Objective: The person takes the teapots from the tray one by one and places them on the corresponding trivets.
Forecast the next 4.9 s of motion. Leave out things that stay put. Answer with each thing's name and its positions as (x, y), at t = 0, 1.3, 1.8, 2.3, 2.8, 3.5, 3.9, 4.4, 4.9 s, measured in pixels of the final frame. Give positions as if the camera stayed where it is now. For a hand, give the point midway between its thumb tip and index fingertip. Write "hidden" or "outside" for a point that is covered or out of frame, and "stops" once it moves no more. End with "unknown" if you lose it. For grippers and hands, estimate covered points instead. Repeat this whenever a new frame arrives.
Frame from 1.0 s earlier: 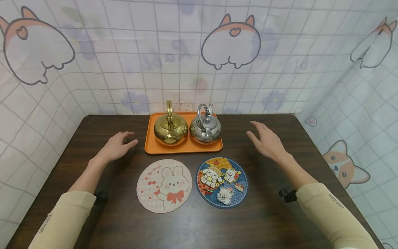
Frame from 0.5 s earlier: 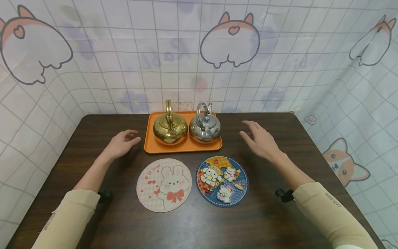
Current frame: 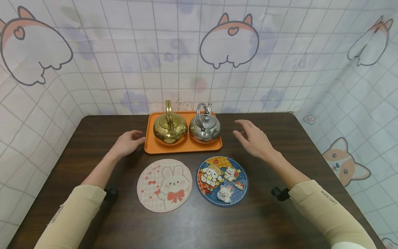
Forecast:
right hand: (232, 127) (209, 130) (198, 132) (189, 134) (182, 133) (178, 128) (171, 127) stops

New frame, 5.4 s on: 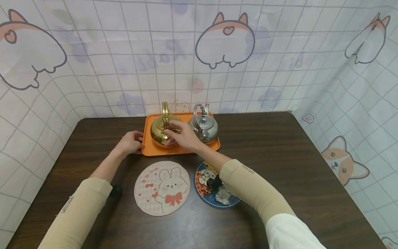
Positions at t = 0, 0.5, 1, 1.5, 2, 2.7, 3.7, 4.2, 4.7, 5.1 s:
gold teapot: (167, 130) (167, 130) (167, 130) (167, 131) (167, 132) (167, 133) (167, 137) (167, 140) (167, 144) (166, 149)
right hand: (166, 129) (166, 130) (166, 130) (165, 130) (166, 132) (166, 133) (167, 138) (167, 142) (167, 147) (166, 152)

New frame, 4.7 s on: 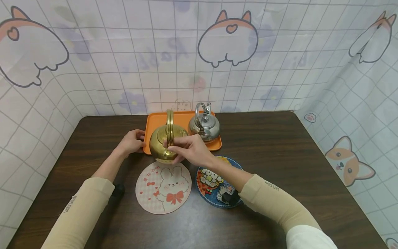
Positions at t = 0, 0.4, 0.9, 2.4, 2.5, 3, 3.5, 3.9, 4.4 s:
gold teapot: (169, 143) (168, 148) (166, 153) (162, 167) (162, 168) (162, 170) (162, 172) stops
right hand: (169, 146) (167, 151) (166, 155) (162, 170) (162, 171) (163, 175) (162, 179) (161, 182) (161, 183)

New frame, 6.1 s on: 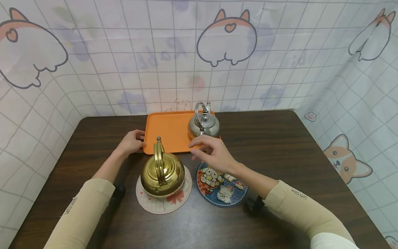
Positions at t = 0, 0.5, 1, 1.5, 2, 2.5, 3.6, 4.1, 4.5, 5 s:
right hand: (192, 149) (196, 137) (202, 128) (203, 122) (201, 124) (198, 122) (201, 124) (203, 124) (204, 124) (206, 122)

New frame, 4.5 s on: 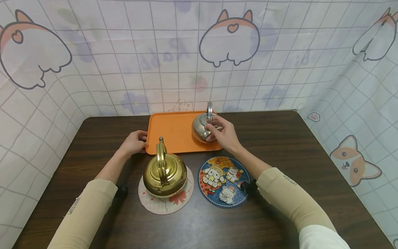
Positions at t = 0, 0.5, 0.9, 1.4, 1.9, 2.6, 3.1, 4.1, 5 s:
silver teapot: (207, 127) (209, 126) (209, 125) (211, 126) (214, 127) (218, 131) (220, 134) (224, 141) (226, 153)
right hand: (206, 124) (208, 123) (210, 123) (212, 124) (215, 126) (219, 130) (221, 134) (226, 141) (229, 154)

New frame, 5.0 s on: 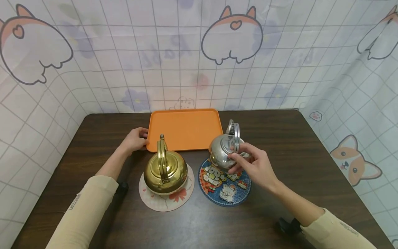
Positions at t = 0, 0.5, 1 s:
silver teapot: (228, 151) (230, 159) (229, 165)
right hand: (230, 153) (233, 161) (232, 167)

